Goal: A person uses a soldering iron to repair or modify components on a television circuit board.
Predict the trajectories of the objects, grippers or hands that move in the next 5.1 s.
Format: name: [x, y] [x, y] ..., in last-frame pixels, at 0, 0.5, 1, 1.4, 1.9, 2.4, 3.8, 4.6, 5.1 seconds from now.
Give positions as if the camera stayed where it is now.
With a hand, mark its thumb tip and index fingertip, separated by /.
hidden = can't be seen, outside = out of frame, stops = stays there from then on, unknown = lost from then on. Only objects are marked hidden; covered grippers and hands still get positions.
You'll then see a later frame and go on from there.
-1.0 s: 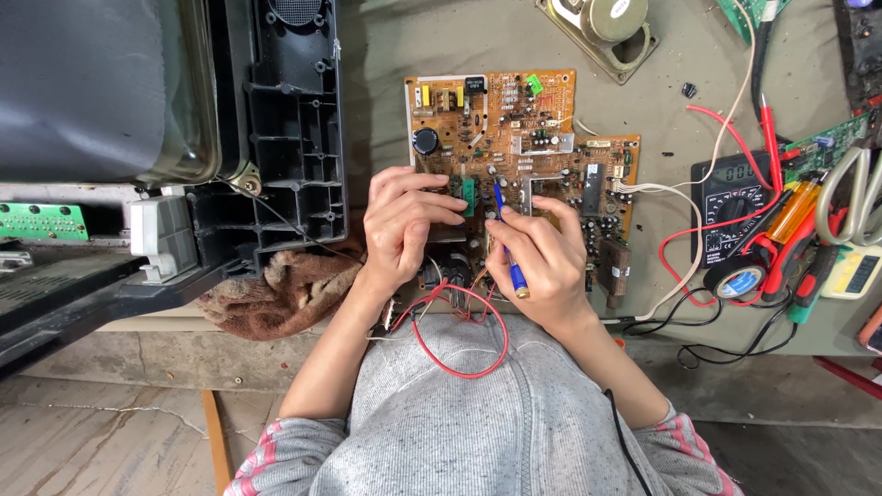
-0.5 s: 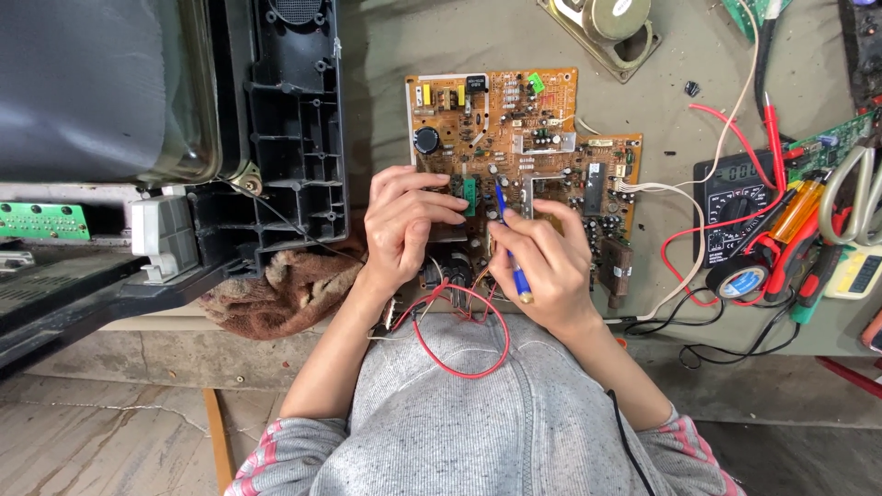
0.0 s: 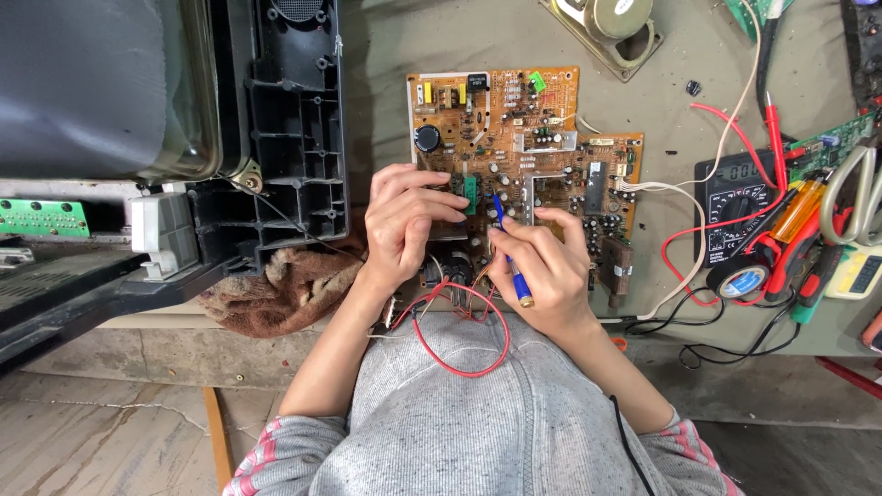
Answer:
blue pen-shaped tool: [511, 254] [511, 253] [510, 259] [510, 257] [514, 266] [532, 276] [477, 264] [460, 248] [459, 249]
left hand: [422, 222]/[462, 221] [421, 222]/[463, 220] [422, 221]/[464, 219] [421, 220]/[463, 218] [421, 222]/[461, 220] [420, 222]/[461, 220] [395, 221]/[403, 216] [401, 211]/[405, 205] [402, 212]/[406, 206]
right hand: [503, 244]/[490, 235] [502, 245]/[489, 236] [502, 252]/[490, 243] [504, 249]/[489, 241] [504, 259]/[491, 250] [520, 269]/[507, 263] [470, 271]/[457, 253] [448, 248]/[438, 238] [449, 250]/[438, 237]

